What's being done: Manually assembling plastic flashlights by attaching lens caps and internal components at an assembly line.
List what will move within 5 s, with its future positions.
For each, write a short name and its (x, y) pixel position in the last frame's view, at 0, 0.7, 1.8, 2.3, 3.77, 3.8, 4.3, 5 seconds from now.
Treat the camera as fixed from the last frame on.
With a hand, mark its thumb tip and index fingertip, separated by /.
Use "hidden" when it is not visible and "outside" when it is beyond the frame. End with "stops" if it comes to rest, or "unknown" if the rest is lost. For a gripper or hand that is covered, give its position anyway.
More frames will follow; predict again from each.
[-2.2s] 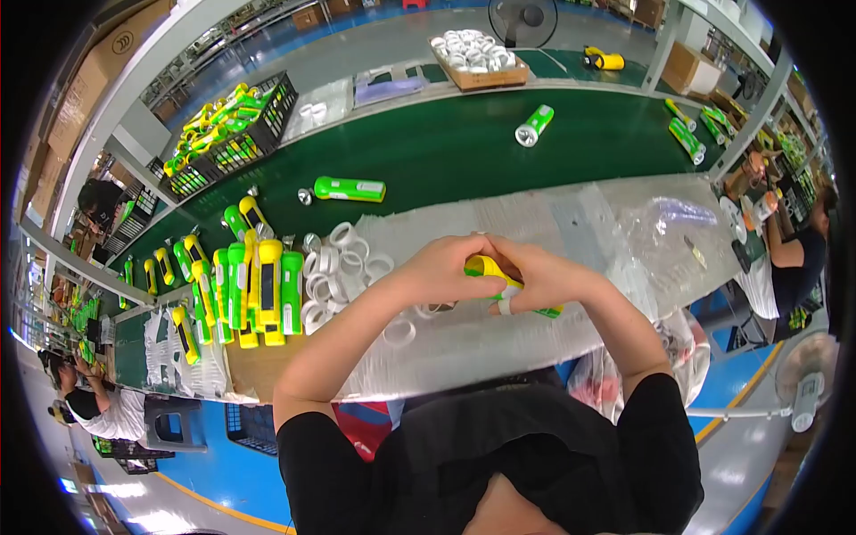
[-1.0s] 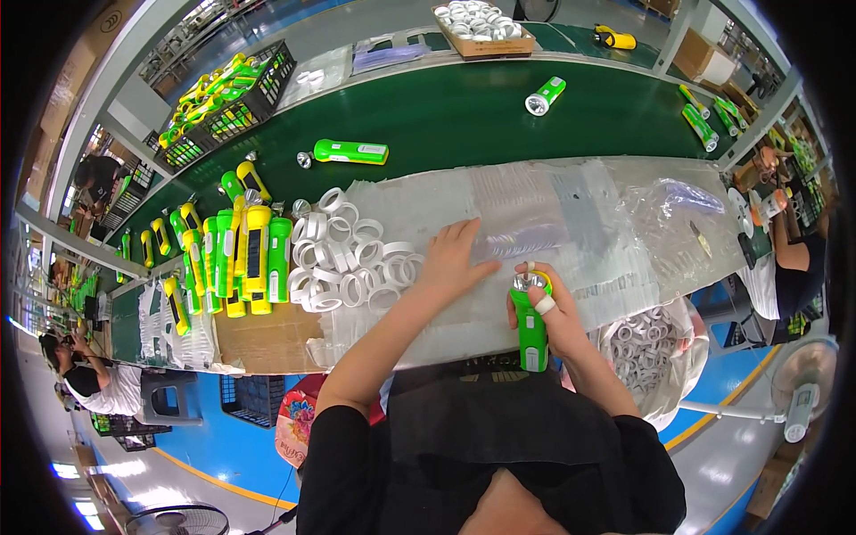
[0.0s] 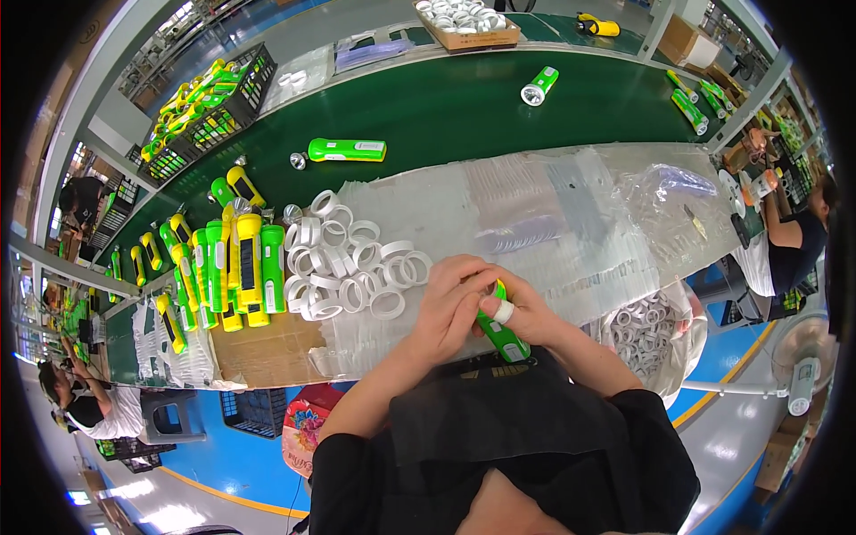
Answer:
green and yellow flashlight: (502, 325) (470, 269) (453, 258) (456, 262) (467, 261) (468, 261) (475, 265) (472, 258)
white plastic ring cap: (416, 267) (403, 234) (407, 205) (410, 226) (468, 219) (470, 217) (485, 230) (480, 215)
left hand: (478, 296)/(492, 274) (403, 232)/(410, 214) (413, 228)/(408, 225) (445, 247)/(420, 222) (472, 265)/(462, 226) (475, 264)/(464, 225) (491, 261)/(474, 234) (486, 250)/(470, 223)
right hand: (481, 300)/(467, 285) (455, 263)/(448, 235) (436, 250)/(432, 221) (439, 265)/(428, 218) (480, 240)/(467, 203) (483, 240)/(468, 204) (498, 254)/(494, 229) (470, 247)/(472, 199)

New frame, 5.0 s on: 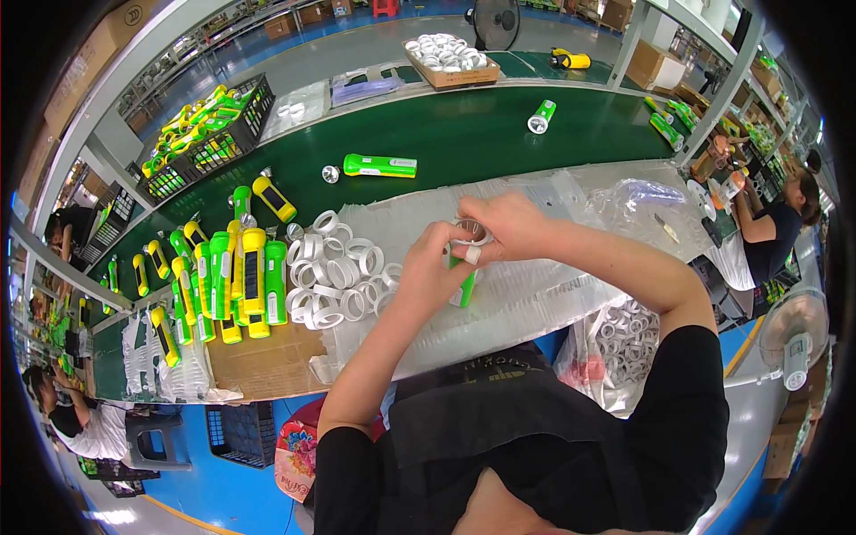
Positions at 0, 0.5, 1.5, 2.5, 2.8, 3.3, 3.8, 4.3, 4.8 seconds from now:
green and yellow flashlight: (463, 272) (450, 287) (557, 138) stops
green and yellow flashlight: (379, 166) (379, 166) (388, 173) (484, 326) (521, 313) (522, 309) (488, 325) (480, 274) (444, 268)
white plastic ring cap: (468, 234) (440, 256) (568, 155) stops
white plastic ring cap: hidden hidden (428, 274) (428, 274) (428, 274) (428, 274) (428, 274) (422, 256) (415, 237)
left hand: (478, 257)/(463, 232) (464, 253)/(451, 238) (349, 185)/(344, 169) (473, 309)/(485, 279) (484, 263)/(469, 231) (486, 277)/(486, 242) (474, 297)/(487, 277) (434, 295)/(438, 256) (425, 259)/(415, 242)
right hand: (463, 255)/(463, 214) (428, 309)/(434, 291) (417, 163)/(411, 138) (462, 303)/(447, 290) (521, 285)/(499, 273) (515, 279)/(496, 268) (478, 291)/(458, 283) (473, 248)/(458, 228) (416, 257)/(413, 229)

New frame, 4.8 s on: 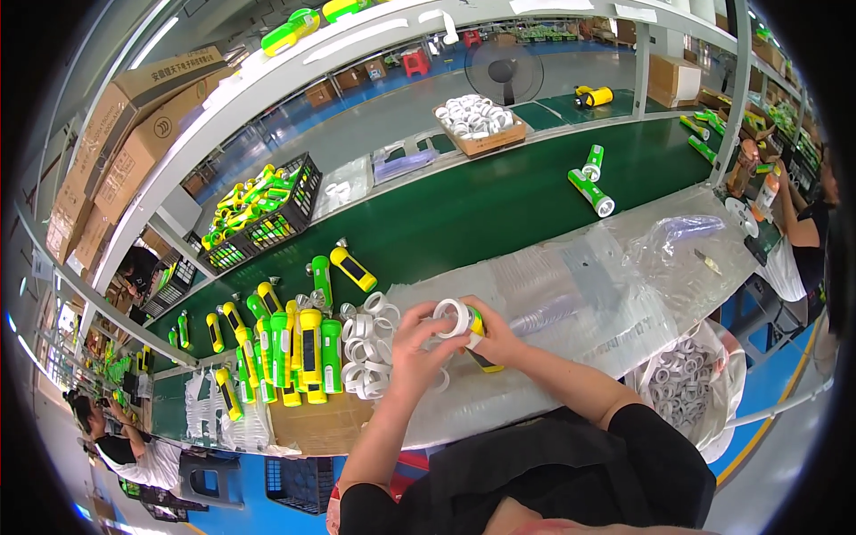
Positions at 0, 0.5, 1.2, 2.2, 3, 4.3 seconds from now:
green and yellow flashlight: (480, 344) (485, 348) (493, 348) (496, 343) (508, 333) (579, 192)
green and yellow flashlight: (353, 269) (353, 269) (353, 269) (353, 269) (353, 269) (524, 333)
white plastic ring cap: (451, 318) (466, 323) (491, 315) (499, 304) (529, 314) (591, 205)
left hand: (462, 337)/(451, 323) (477, 347)/(468, 320) (509, 334)/(486, 313) (514, 326)/(489, 308) (520, 365)/(525, 330) (500, 362)/(506, 332)
right hand: (455, 335)/(451, 308) (478, 334)/(471, 296) (509, 329)/(504, 305) (496, 316)/(506, 290) (519, 317)/(509, 300) (513, 285)/(499, 284)

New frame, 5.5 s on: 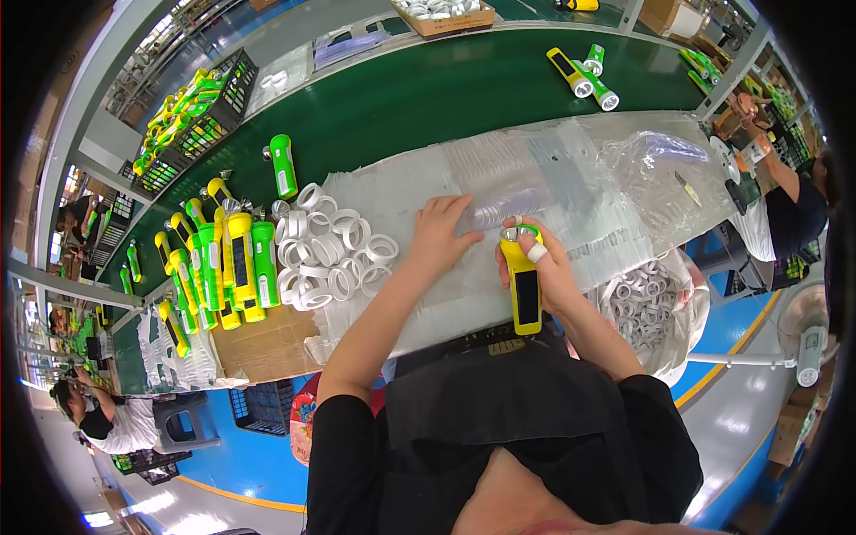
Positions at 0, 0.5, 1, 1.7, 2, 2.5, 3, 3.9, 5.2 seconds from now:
green and yellow flashlight: (523, 282) (488, 292) (457, 268) (441, 246) (445, 244) (458, 246) (459, 249) (465, 249) (443, 181)
white plastic ring cap: hidden hidden hidden (416, 206) (424, 204) (462, 202) (459, 204) (467, 202) (463, 149)
left hand: (476, 230)/(468, 195) (461, 260)/(475, 227) (434, 247)/(427, 213) (425, 237)/(416, 213) (433, 236)/(425, 211) (476, 231)/(455, 203) (477, 233)/(452, 208) (487, 227)/(461, 206) (459, 200)/(446, 161)
right hand: (523, 231)/(503, 222) (469, 255)/(456, 242) (451, 231)/(432, 215) (420, 224)/(412, 193) (439, 208)/(427, 166) (485, 216)/(470, 190) (471, 224)/(477, 187) (466, 224)/(479, 182) (449, 150)/(456, 134)

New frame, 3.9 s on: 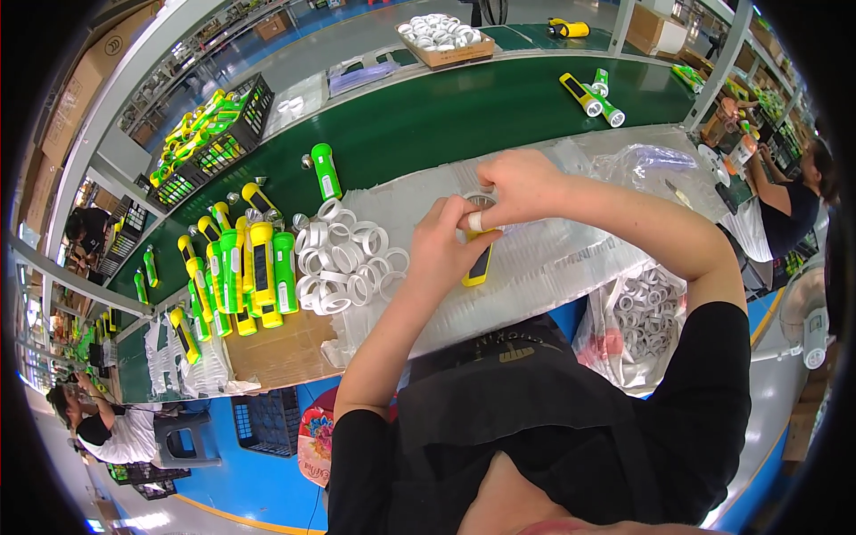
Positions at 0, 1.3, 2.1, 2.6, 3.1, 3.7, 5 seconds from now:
green and yellow flashlight: (477, 251) (455, 190) (577, 99) stops
green and yellow flashlight: (326, 173) (326, 173) (420, 127) (478, 265) (485, 293) (556, 258) (431, 224)
white plastic ring cap: (477, 211) (473, 161) (580, 114) stops
left hand: (497, 231)/(474, 211) (470, 211)/(458, 175) (427, 169)/(427, 144) (413, 190)/(459, 186) (461, 260)/(481, 250) (487, 240)/(479, 210) (417, 296)/(407, 249)
right hand: (478, 228)/(488, 193) (462, 162)/(467, 150) (486, 132)/(484, 138) (468, 236)/(445, 246) (455, 274)/(441, 269) (547, 234)/(522, 231) (436, 210)/(421, 197)

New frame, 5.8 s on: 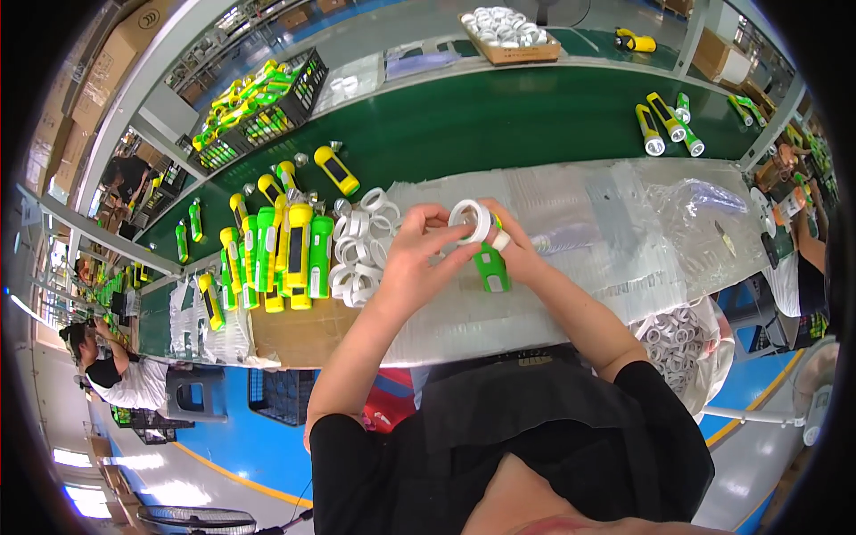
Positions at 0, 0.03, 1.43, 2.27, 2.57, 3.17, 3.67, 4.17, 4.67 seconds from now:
green and yellow flashlight: (490, 259) (489, 259) (503, 281) (487, 276) (480, 306) (583, 112) (624, 114) stops
green and yellow flashlight: (337, 171) (337, 171) (337, 171) (337, 171) (337, 171) (352, 167) (460, 157) (512, 298) (510, 319)
white plastic ring cap: (469, 221) (468, 221) (508, 235) (495, 232) (530, 271) (604, 126) (639, 132) stops
left hand: (470, 250)/(469, 225) (470, 251)/(469, 226) (524, 245)/(504, 221) (515, 248)/(491, 199) (511, 316)/(525, 246) (386, 180)/(372, 158) (476, 203)/(476, 179) (491, 220)/(502, 203) (485, 281)/(509, 262)
right hand: (478, 228)/(465, 203) (481, 226)/(465, 200) (510, 231)/(541, 208) (494, 236)/(513, 203) (525, 258)/(508, 219) (600, 118)/(613, 122) (524, 158)/(517, 167) (501, 266)/(486, 268) (485, 283)/(476, 268)

